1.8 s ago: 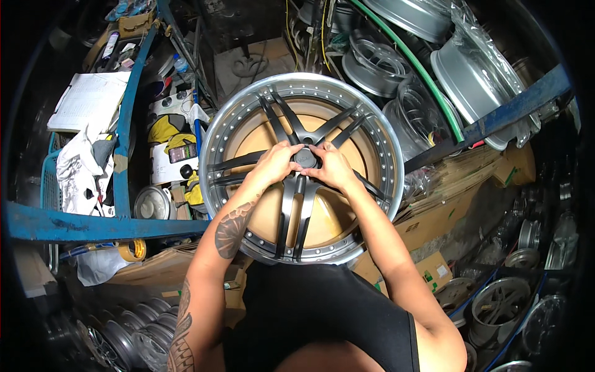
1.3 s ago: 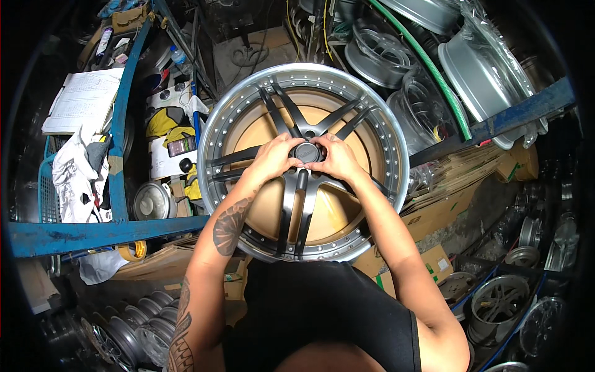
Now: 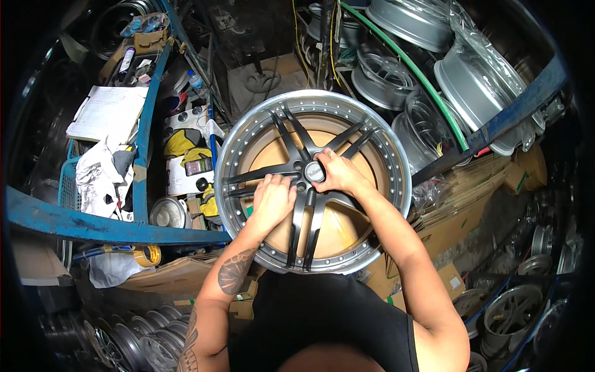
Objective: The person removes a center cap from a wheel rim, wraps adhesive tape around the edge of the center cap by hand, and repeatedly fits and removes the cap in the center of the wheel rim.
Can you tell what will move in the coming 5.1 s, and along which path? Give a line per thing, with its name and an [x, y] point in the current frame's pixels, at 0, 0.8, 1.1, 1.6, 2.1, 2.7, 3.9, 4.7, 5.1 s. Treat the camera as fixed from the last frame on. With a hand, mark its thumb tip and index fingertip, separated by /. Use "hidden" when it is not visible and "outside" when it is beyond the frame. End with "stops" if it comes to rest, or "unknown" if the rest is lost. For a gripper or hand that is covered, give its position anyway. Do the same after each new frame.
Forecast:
round dark center cap: [315, 172] [362, 190] [348, 198] [318, 225] [296, 223] [289, 229] [299, 230] [287, 213] [298, 229]
roll of masking tape with red core: [440, 149] [440, 149] [440, 149] [440, 149] [440, 149] hidden [327, 221] [318, 244] [324, 243]
left hand: [295, 188]/[289, 180] [319, 186]/[298, 163] [344, 207]/[344, 179] [304, 202]/[325, 210] [283, 209]/[294, 210] [275, 219]/[283, 215] [311, 234]/[308, 228] [264, 208]/[276, 206] [304, 246]/[293, 205]
right hand: [316, 186]/[319, 160] [369, 198]/[364, 176] [356, 207]/[348, 184] [342, 228]/[348, 206] [442, 169]/[447, 167] [451, 169]/[453, 171] [323, 236]/[325, 209] [316, 223]/[309, 224] [315, 220]/[309, 222]

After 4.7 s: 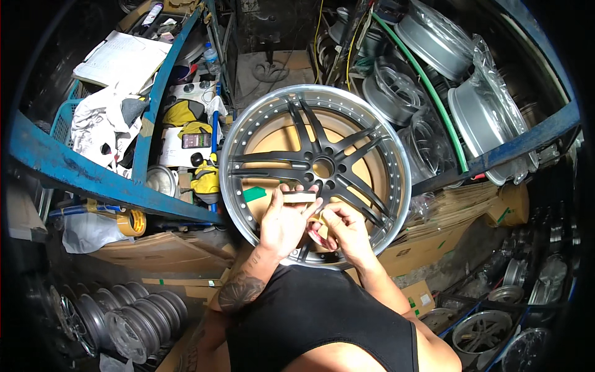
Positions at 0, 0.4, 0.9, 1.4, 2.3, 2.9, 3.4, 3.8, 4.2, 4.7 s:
round dark center cap: [298, 198] [308, 216] [300, 220] [294, 223] [295, 221] [295, 221] [271, 201] [272, 196] stops
roll of masking tape with red core: [321, 235] [329, 234] [324, 231] [318, 239] [319, 237] [317, 238] [309, 230] [315, 225] stops
left hand: [276, 190]/[289, 190] [313, 234]/[306, 192] [309, 237]/[300, 200] [308, 238]/[293, 205] [307, 236]/[294, 204] [310, 236]/[297, 208] [277, 200]/[265, 187] [263, 188]/[260, 180] stops
right hand: [327, 213]/[319, 213] [328, 209]/[321, 210] [322, 217]/[320, 226] [311, 227]/[310, 235] [307, 225]/[308, 233] [306, 223]/[306, 230] [309, 222]/[304, 212] [306, 218]/[302, 216] stops

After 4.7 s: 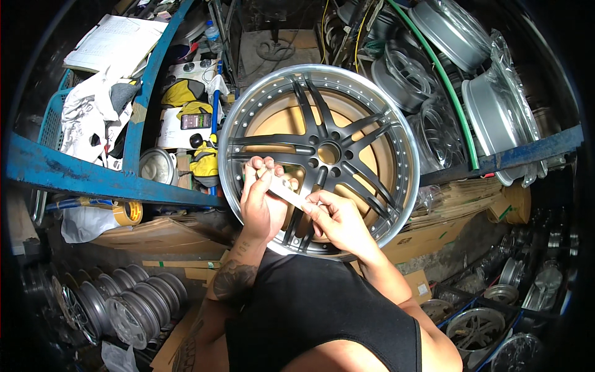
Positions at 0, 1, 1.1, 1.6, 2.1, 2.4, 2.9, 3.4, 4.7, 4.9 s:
round dark center cap: [274, 183] [292, 192] [289, 189] [282, 188] [283, 188] [283, 187] [292, 184] [277, 180] [287, 183] [276, 180]
left hand: [264, 175]/[260, 165] [281, 181]/[288, 173] [287, 186]/[292, 174] [283, 185]/[288, 169] [283, 185]/[289, 166] [281, 187]/[289, 166] [296, 191]/[289, 166] [276, 181]/[281, 168] [296, 192]/[284, 171] [288, 187]/[278, 170]
right hand: [307, 208]/[304, 208] [310, 204]/[310, 207] [312, 201]/[313, 206] [303, 202]/[304, 204] [304, 200]/[307, 199] [303, 204]/[310, 198] [304, 203]/[307, 198] [309, 200]/[308, 180] [306, 201]/[302, 195] [306, 200]/[301, 188]

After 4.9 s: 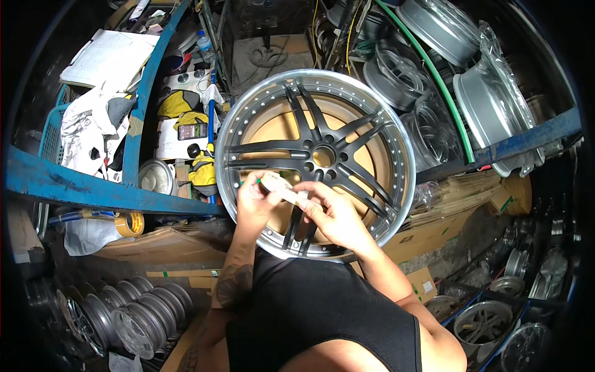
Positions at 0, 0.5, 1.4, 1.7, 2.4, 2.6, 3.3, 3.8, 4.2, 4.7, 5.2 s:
round dark center cap: [272, 185] [278, 187] [202, 189] [277, 215] [259, 200] [262, 209] [297, 202] [296, 223] [303, 228] [300, 222] [300, 213]
roll of masking tape with red core: [311, 206] [311, 207] [343, 198] [397, 162] [439, 161] [431, 159] [436, 150] stops
left hand: [285, 192]/[275, 175] [279, 187]/[282, 182] [210, 200]/[219, 174] [272, 231]/[284, 198] [244, 195]/[261, 184] [242, 199]/[266, 195] [267, 175]/[314, 189] [278, 194]/[312, 212] [294, 207]/[320, 222] [295, 206]/[313, 208] [280, 197]/[310, 199]
right hand: [303, 203]/[298, 192] [301, 202]/[296, 194] [344, 198]/[349, 183] [398, 181]/[401, 168] [440, 169]/[442, 171] [429, 167]/[432, 168] [344, 177]/[339, 168] [296, 210]/[298, 198] [308, 230]/[300, 205] [308, 211]/[305, 196] [315, 207]/[308, 193]

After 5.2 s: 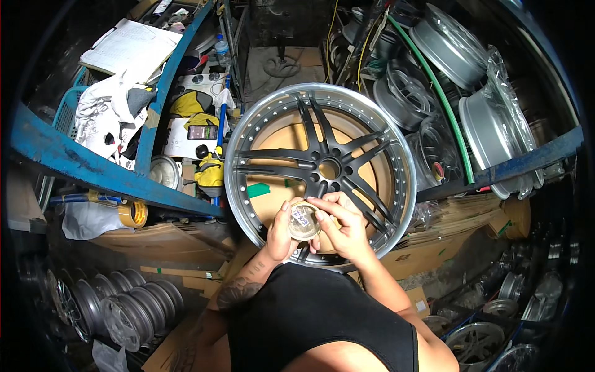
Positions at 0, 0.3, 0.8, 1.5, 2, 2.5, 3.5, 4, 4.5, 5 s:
round dark center cap: [303, 220] [302, 219] [303, 218] [298, 211] [296, 208] [302, 216] [322, 205] [324, 211] [329, 167] [329, 168]
left hand: [286, 204]/[314, 208] [287, 203]/[309, 205] [289, 205]/[310, 200] [279, 204]/[299, 190] [273, 196]/[296, 188] [291, 205]/[301, 203] [313, 211]/[316, 193] [308, 208]/[316, 199] [315, 191]/[312, 175] [319, 177]/[320, 160]
right hand: [319, 215]/[312, 201] [317, 212]/[311, 198] [314, 215]/[325, 220] [309, 213]/[314, 225] [303, 229]/[303, 221] [307, 230]/[305, 223] [327, 224]/[334, 191] [320, 226]/[327, 192] [323, 179]/[336, 156] [323, 184]/[334, 158]

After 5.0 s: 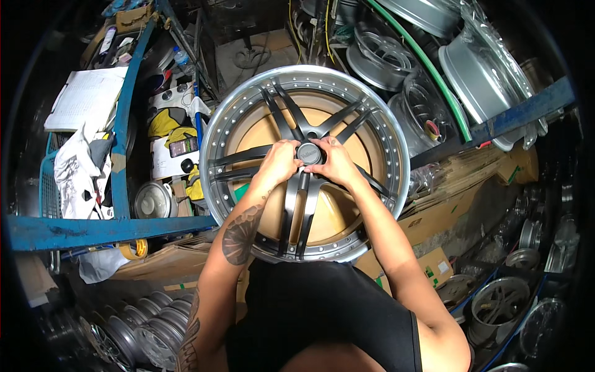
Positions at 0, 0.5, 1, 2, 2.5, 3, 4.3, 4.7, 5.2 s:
round dark center cap: [310, 153] [309, 154] [310, 150] [330, 201] [327, 213] [297, 193] [266, 213] stops
roll of masking tape with red core: [432, 129] [432, 129] [432, 129] [432, 129] [427, 135] [454, 169] [294, 212] [290, 212] [288, 215]
left hand: [301, 166]/[299, 147] [302, 167]/[300, 144] [302, 164]/[301, 137] [319, 189]/[324, 184] [324, 206]/[327, 199] [286, 176]/[301, 179] [278, 209]/[274, 198] [273, 210]/[272, 199] [273, 208]/[272, 198]
right hand: [307, 172]/[313, 142] [308, 173]/[313, 142] [311, 167]/[315, 139] [342, 219]/[356, 195] [431, 146]/[432, 145] [446, 170]/[452, 172] [310, 230]/[314, 215] [302, 229]/[310, 218] [308, 224]/[309, 216]

